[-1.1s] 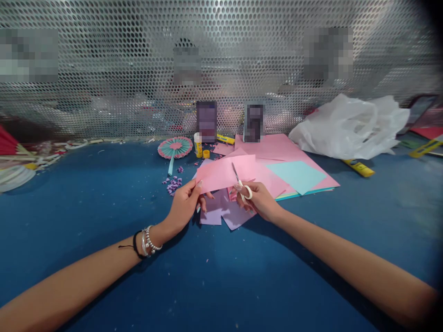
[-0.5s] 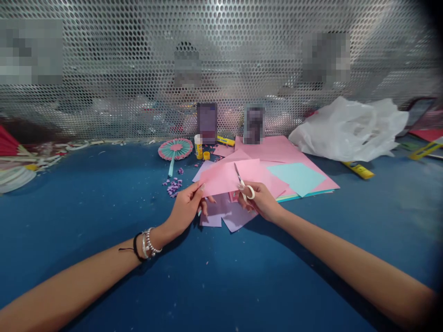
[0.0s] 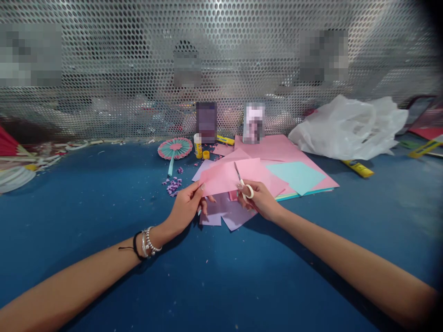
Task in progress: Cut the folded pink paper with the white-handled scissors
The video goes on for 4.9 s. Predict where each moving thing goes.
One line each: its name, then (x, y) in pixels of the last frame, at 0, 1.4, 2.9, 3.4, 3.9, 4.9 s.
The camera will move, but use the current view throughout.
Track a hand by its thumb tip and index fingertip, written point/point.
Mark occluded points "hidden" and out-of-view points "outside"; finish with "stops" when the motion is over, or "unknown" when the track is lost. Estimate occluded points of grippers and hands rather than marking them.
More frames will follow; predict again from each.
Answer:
white-handled scissors: (243, 184) (253, 178) (257, 180) stops
folded pink paper: (221, 177) (210, 177) (191, 213) (188, 223) (209, 184) (216, 181)
left hand: (207, 187)/(214, 184) (202, 184)/(205, 187) unknown
right hand: (237, 184)/(241, 198) (251, 185)/(249, 162) (221, 231)/(205, 218) (220, 230)/(193, 236) (228, 190)/(214, 189) (220, 193)/(221, 193)

